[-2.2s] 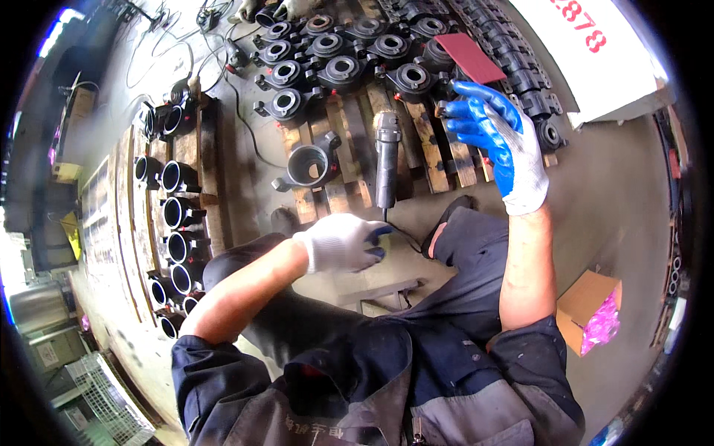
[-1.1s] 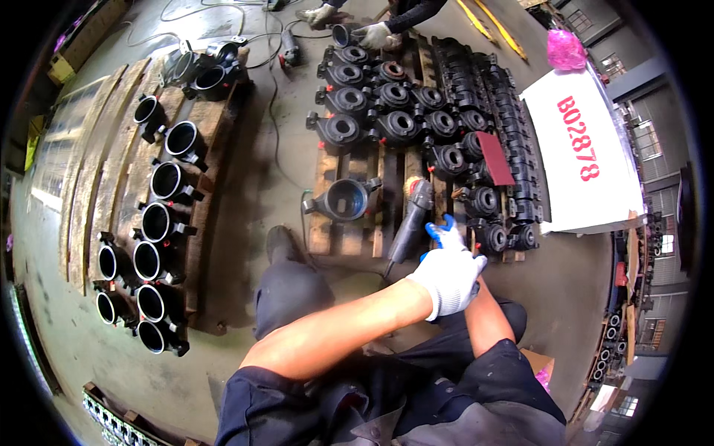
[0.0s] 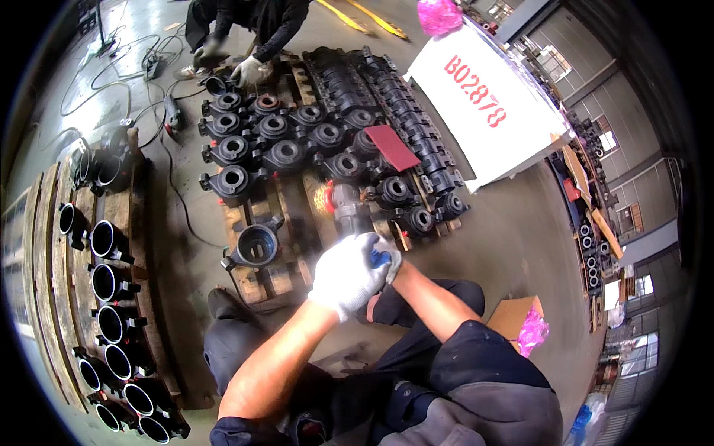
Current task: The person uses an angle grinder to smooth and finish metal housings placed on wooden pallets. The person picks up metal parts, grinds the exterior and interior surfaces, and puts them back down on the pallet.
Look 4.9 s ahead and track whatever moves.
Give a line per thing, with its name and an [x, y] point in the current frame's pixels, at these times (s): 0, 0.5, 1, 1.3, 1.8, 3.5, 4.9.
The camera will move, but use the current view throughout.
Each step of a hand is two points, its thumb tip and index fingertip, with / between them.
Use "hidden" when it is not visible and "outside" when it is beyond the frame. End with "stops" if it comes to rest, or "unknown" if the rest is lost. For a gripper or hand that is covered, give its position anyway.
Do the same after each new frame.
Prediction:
angle grinder with wire cup brush: [351, 223] [380, 223] [390, 229] [379, 232] [365, 236] [313, 255] [314, 262]
left hand: [388, 259]/[379, 241] [371, 226]/[370, 222] [369, 219]/[371, 225] [369, 214]/[372, 223] [363, 215]/[370, 222] [323, 248]/[331, 257] [330, 263]/[329, 266]
right hand: [357, 251]/[347, 242] [383, 237]/[372, 222] [376, 250]/[363, 222] [378, 241]/[366, 224] [363, 232]/[356, 218] [325, 261]/[322, 237] [325, 258]/[315, 258]

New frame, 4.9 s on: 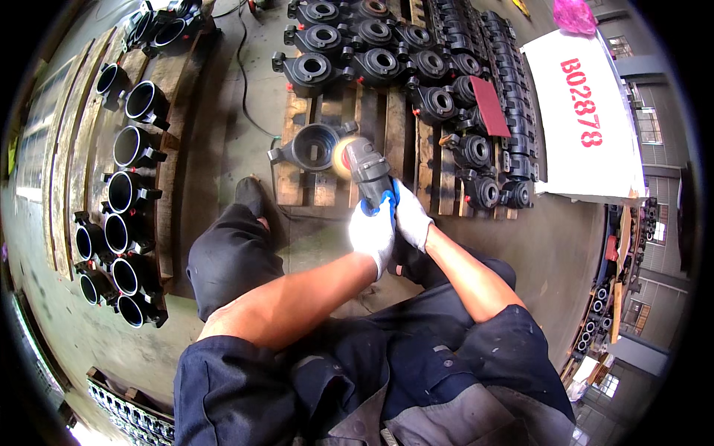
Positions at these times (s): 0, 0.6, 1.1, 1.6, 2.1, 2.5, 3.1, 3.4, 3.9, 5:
angle grinder with wire cup brush: [375, 187] [356, 157] [408, 162] [438, 179] [440, 181] [435, 156] [419, 147] [417, 144] [420, 149] [422, 162]
left hand: [389, 195]/[385, 197] [364, 167]/[365, 175] [401, 152]/[412, 156] [447, 174]/[449, 177] [452, 181]/[454, 180] [449, 164]/[449, 155] [438, 152]/[434, 143] [434, 151]/[429, 144] [437, 157]/[428, 152] [429, 172]/[420, 171]
right hand: [384, 187]/[373, 182] [363, 165]/[359, 163] [410, 177]/[403, 154] [441, 195]/[434, 171] [442, 202]/[436, 176] [426, 207]/[433, 161] [408, 208]/[434, 158] [402, 208]/[425, 161] [404, 210]/[426, 163] [406, 205]/[415, 171]

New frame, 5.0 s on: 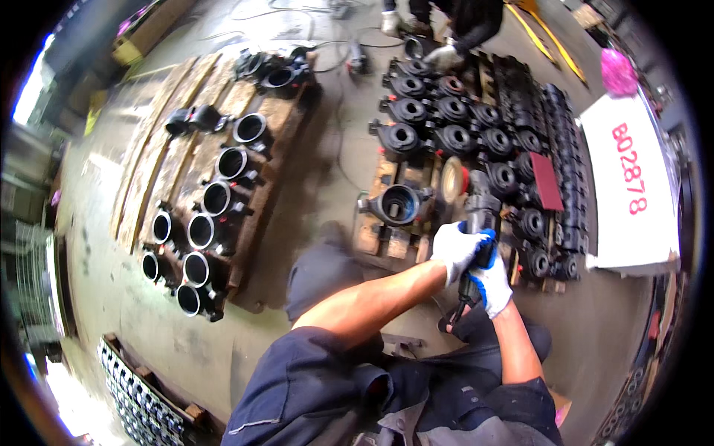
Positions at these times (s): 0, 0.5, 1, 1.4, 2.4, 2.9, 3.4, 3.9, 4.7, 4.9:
angle grinder with wire cup brush: [479, 225] [473, 246] [484, 248] [475, 235] [463, 254] [462, 260] [473, 250] stops
left hand: [482, 233]/[476, 233] [482, 243]/[477, 251] [492, 274]/[484, 270] [496, 277]/[488, 280] [502, 299]/[490, 296] [505, 298]/[491, 296] [504, 297]/[494, 288] [505, 295]/[495, 289] [500, 289]/[489, 283] [490, 285]/[482, 284]
right hand: [462, 262]/[472, 234] [470, 264]/[470, 249] [483, 251]/[470, 256] [481, 235]/[467, 242] [450, 261]/[449, 268] [446, 267]/[451, 276] [455, 270]/[464, 278] [462, 269]/[472, 274] [529, 232]/[536, 215] [508, 221]/[513, 208]

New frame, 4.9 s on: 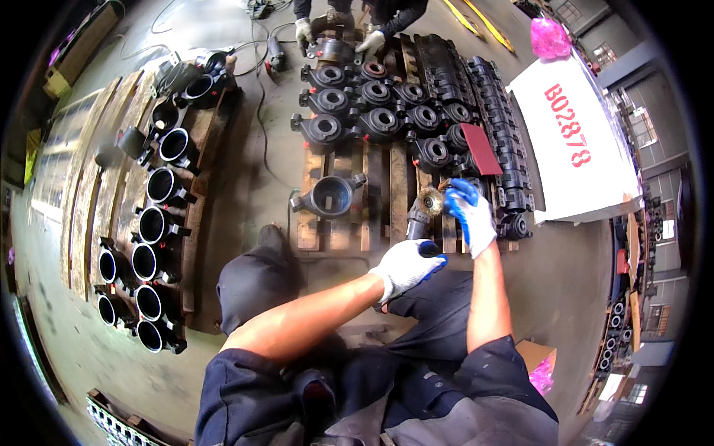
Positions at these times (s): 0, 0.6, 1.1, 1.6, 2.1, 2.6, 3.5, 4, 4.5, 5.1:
black metal housing with shiny bore: [330, 196] [330, 196] [320, 197] [314, 206] [328, 208] [151, 196] [116, 215] stops
left hand: [444, 260]/[434, 260] [378, 259]/[366, 245] [301, 202]/[292, 180] [299, 222]/[297, 216] [312, 233]/[309, 231] [160, 230]/[157, 228] [126, 255]/[124, 252] [147, 221]/[142, 191] [453, 229]/[460, 203] [466, 279]/[478, 251]
right hand: [451, 194]/[454, 180] [454, 193]/[457, 170] [443, 199]/[444, 180] [432, 197]/[438, 174] [421, 198]/[423, 178] [415, 194]/[418, 181] [403, 202]/[405, 187] [453, 177]/[456, 158] [506, 179]/[504, 169] [425, 221]/[443, 215]

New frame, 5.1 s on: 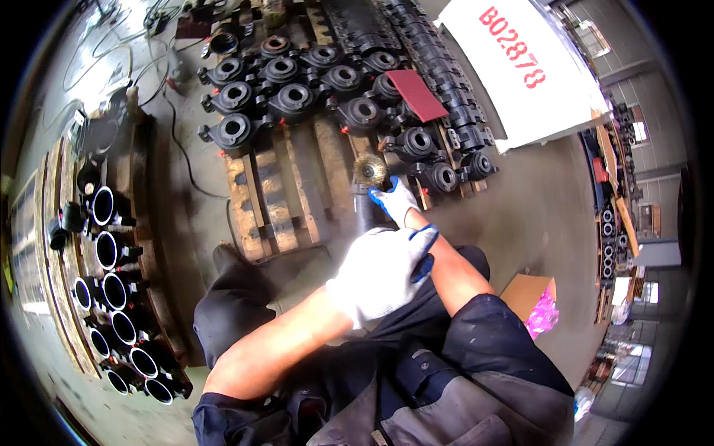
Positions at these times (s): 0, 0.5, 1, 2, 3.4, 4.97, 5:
angle grinder with wire cup brush: [367, 201] [365, 191] [403, 182] [387, 182] stops
black metal housing with red plug: [234, 130] [234, 130] [234, 130] [227, 133] [243, 170] [284, 186] [285, 184]
left hand: [418, 269]/[425, 233] [424, 265]/[426, 226] [430, 261]/[433, 223] [373, 204]/[350, 149] [375, 198]/[353, 154] [380, 207]/[363, 166] [382, 207]/[365, 166]
right hand: [370, 191]/[389, 177] [349, 204]/[373, 197] [384, 198]/[408, 184] [230, 141]/[233, 115] [259, 187]/[257, 175] [302, 206]/[303, 183] [307, 203]/[308, 179]

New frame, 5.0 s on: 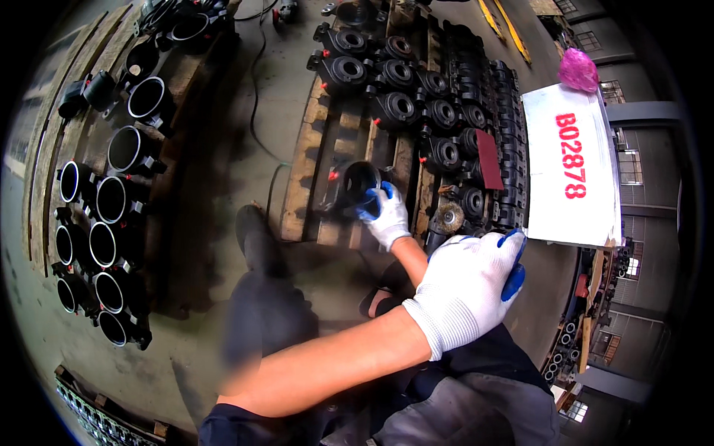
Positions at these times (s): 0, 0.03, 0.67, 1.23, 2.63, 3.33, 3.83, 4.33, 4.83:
black metal housing with red plug: [358, 184] [360, 183] [366, 182] [360, 194] [369, 212] stops
left hand: [515, 273]/[515, 237] [516, 273]/[516, 237] [511, 264]/[510, 235] [509, 263]/[507, 239] [473, 302]/[480, 274] [458, 320]/[468, 294] [460, 311]/[466, 290] [456, 312]/[461, 290] [459, 323]/[469, 296]
right hand: [363, 210]/[375, 190] [369, 210]/[380, 190] [392, 174]/[392, 168] [371, 226]/[385, 224] [397, 310]/[391, 288] [421, 316]/[409, 295] [424, 315]/[412, 294] [405, 310]/[392, 288] [400, 315]/[386, 295]

